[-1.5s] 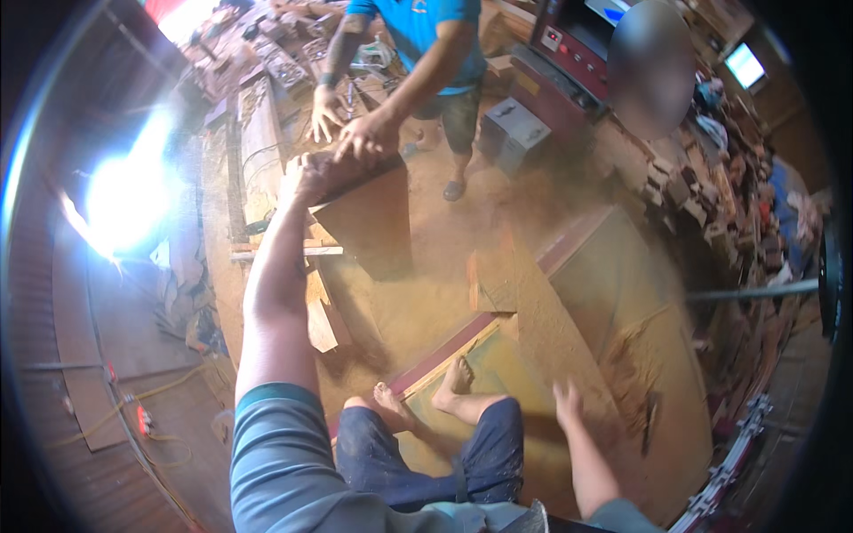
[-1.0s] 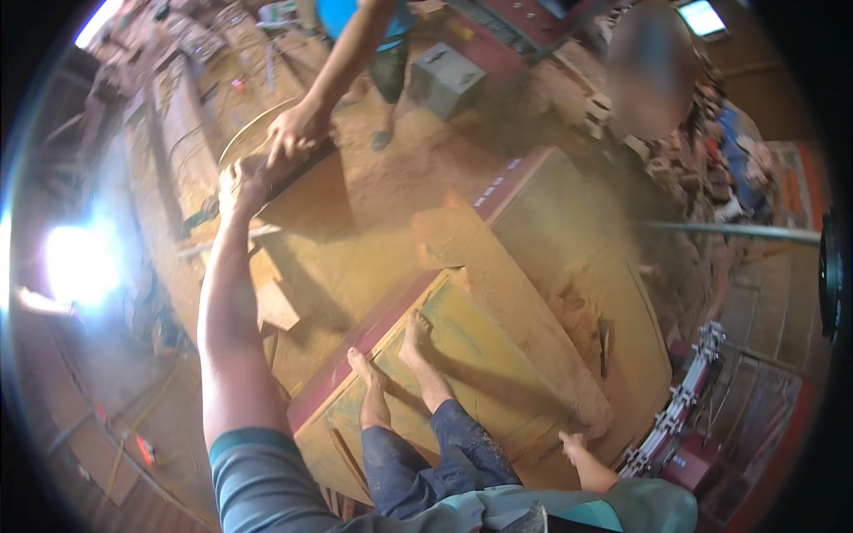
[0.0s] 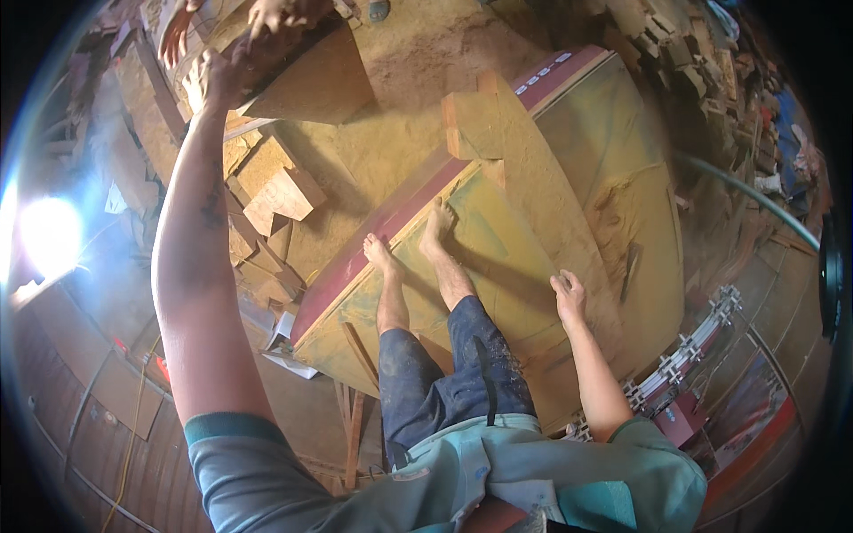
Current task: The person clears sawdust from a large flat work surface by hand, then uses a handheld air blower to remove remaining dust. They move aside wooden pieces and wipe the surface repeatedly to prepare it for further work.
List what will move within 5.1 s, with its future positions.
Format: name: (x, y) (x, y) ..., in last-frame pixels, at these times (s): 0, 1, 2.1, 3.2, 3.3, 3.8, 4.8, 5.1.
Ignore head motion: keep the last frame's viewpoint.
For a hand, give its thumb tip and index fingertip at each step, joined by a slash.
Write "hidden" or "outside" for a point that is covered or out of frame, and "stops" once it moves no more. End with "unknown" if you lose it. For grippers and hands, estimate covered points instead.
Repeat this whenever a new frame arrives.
left hand: (242, 49)/(212, 50) (339, 264)/(320, 259) (284, 377)/(295, 373) (315, 369)/(325, 360) (330, 378)/(339, 371) (313, 375)/(323, 367) (308, 366)/(316, 357) (315, 376)/(323, 371)
right hand: (553, 278)/(562, 270) (525, 275)/(529, 268) (465, 134)/(495, 110) (564, 285)/(564, 278) (567, 293)/(570, 288) (563, 263)/(561, 254) (545, 293)/(543, 286) (545, 302)/(544, 296)

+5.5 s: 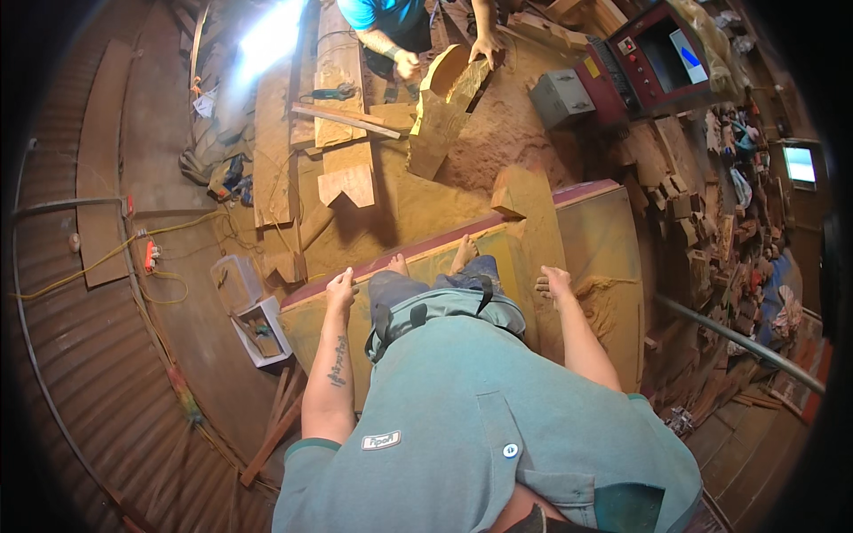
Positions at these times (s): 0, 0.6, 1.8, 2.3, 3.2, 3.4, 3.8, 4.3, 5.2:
left hand: (351, 269)/(353, 275) (352, 280)/(357, 289) (363, 261)/(364, 269) (368, 264)/(369, 271) (354, 259)/(350, 267) (351, 251)/(343, 257) (405, 169)/(396, 171) (508, 268)/(496, 261) (509, 228)/(508, 226)
right hand: (542, 268)/(541, 271) (533, 269)/(532, 273) (527, 270)/(527, 276) (523, 273)/(522, 278) (517, 286)/(516, 292) (514, 297)/(512, 303) (458, 391)/(449, 397) (516, 415)/(510, 413) (519, 371)/(510, 374)

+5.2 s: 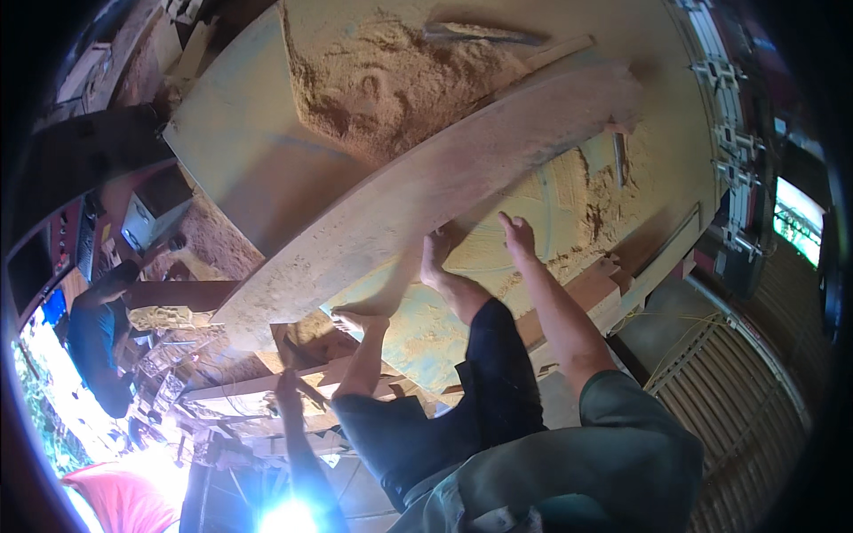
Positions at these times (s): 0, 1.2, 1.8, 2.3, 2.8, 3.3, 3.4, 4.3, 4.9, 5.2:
long curved notched wooden beam: (420, 193) (360, 239) (308, 268) (310, 258) (311, 250) (304, 262) (302, 271) (354, 249) (353, 232) (355, 237)
left hand: (293, 381)/(292, 374) (234, 327)/(228, 344) (247, 318)/(233, 343) (229, 331)/(233, 336) (229, 335)/(235, 337) (237, 336)/(234, 336) (231, 346)/(229, 346) (254, 324)/(256, 326) (249, 317)/(256, 319) unknown
right hand: (501, 215)/(508, 225) (538, 129)/(550, 142) (254, 293)/(231, 272) (258, 285)/(240, 266) (262, 283)/(244, 262) (232, 342)/(229, 337) (229, 351)/(228, 344) (249, 327)/(246, 322) stops

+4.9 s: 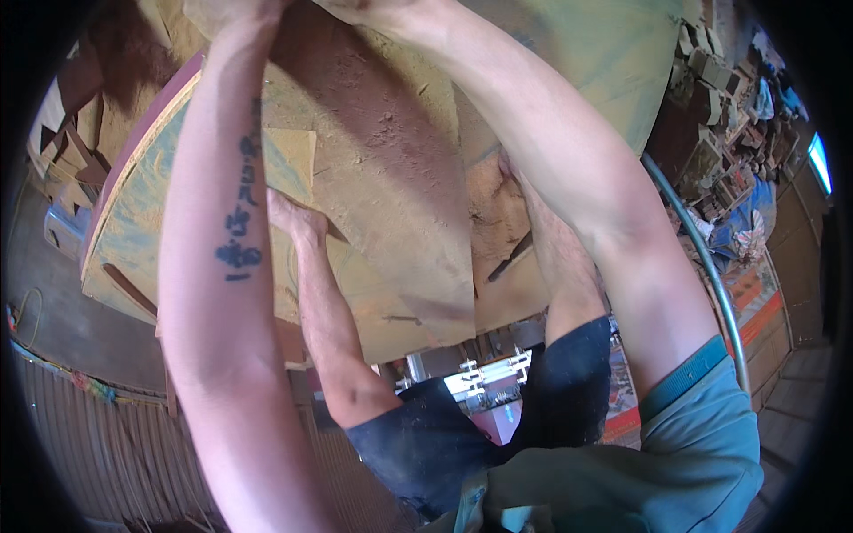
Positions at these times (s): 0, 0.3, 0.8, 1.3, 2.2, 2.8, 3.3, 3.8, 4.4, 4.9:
long curved notched wooden beam: (386, 167) (366, 157) (369, 192) (374, 234) stops
dark tapered metal blade: (510, 257) (510, 257) (510, 257) (510, 257) (510, 257) (510, 257) (517, 241) (531, 269) stops
pile of sawdust: (493, 207) (493, 207) (493, 207) (493, 207) (493, 207) (493, 207) (496, 178) (493, 219) (510, 277) (508, 262)
right hand: outside outside (347, 181)/(362, 192) (518, 265)/(488, 213) (516, 240)/(478, 216) (487, 221)/(471, 197) (459, 184)/(440, 178) (532, 222)/(509, 216) (482, 282)/(469, 281) (480, 262)/(465, 259)

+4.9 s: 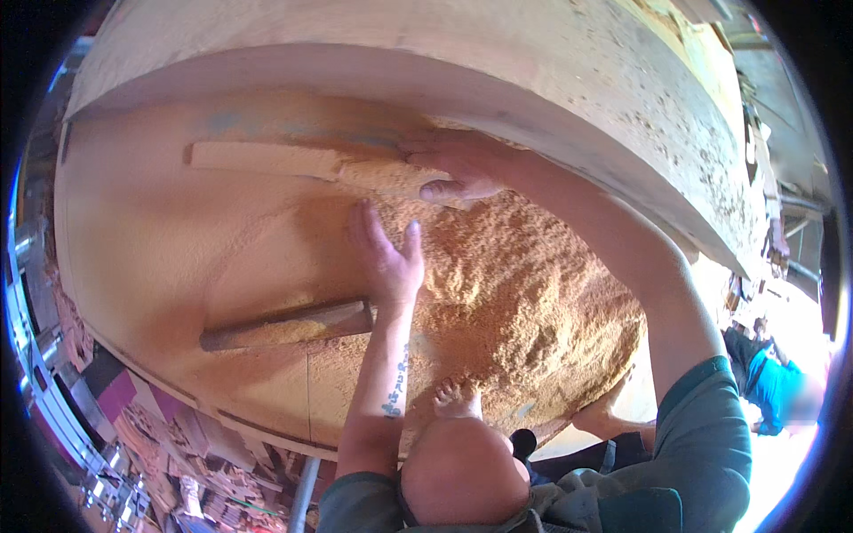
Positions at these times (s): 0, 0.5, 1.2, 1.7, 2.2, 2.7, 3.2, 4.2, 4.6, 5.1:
pile of sawdust: (513, 293) (521, 297) (536, 300) (510, 296) (500, 293) (546, 308) (513, 314) (523, 311) (508, 312) (480, 295)
left hand: (414, 223)/(368, 206) (422, 225)/(376, 197) (589, 328)/(605, 274) (582, 339)/(588, 299) (424, 127)/(380, 99) (618, 269)/(608, 231) (546, 189)/(533, 183) (618, 271)/(633, 250) (575, 318)/(585, 289) (531, 286)/(534, 264)
right hand: (418, 194)/(403, 158) (544, 232)/(534, 194) (655, 276)/(665, 247) (596, 297)/(613, 265) (577, 209)/(565, 171) (664, 287)/(667, 276) (580, 202)/(571, 195) (629, 274)/(651, 258) (618, 286)/(634, 273) (555, 264)/(580, 251)

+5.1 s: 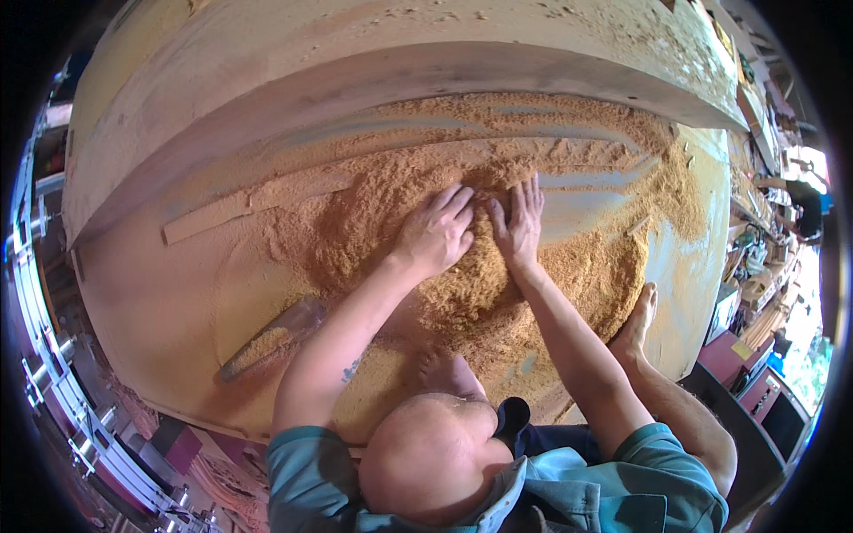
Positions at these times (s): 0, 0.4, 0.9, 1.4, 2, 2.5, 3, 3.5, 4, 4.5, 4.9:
pile of sawdust: (446, 260) (410, 281) (394, 304) (496, 301) (497, 276) (489, 283) (514, 309) (521, 301) (506, 296) (387, 275) (370, 299)
left hand: (468, 232)/(465, 208) (315, 282)/(295, 256) (342, 238)/(325, 211) (413, 216)/(394, 183) (497, 95)/(454, 92) (631, 129)/(597, 109) (596, 217)/(595, 185) (560, 211)/(545, 186) (383, 287)/(349, 260) (406, 217)/(389, 186) (290, 233)/(282, 225)
right hand: (490, 200)/(517, 176) (334, 293)/(324, 255) (376, 236)/(368, 201) (619, 246)/(615, 210) (617, 145)/(606, 126) (663, 151)/(669, 129) (653, 187)/(661, 160) (600, 210)/(613, 180) (627, 233)/(622, 197) (545, 205)/(569, 174) (400, 226)/(418, 181)

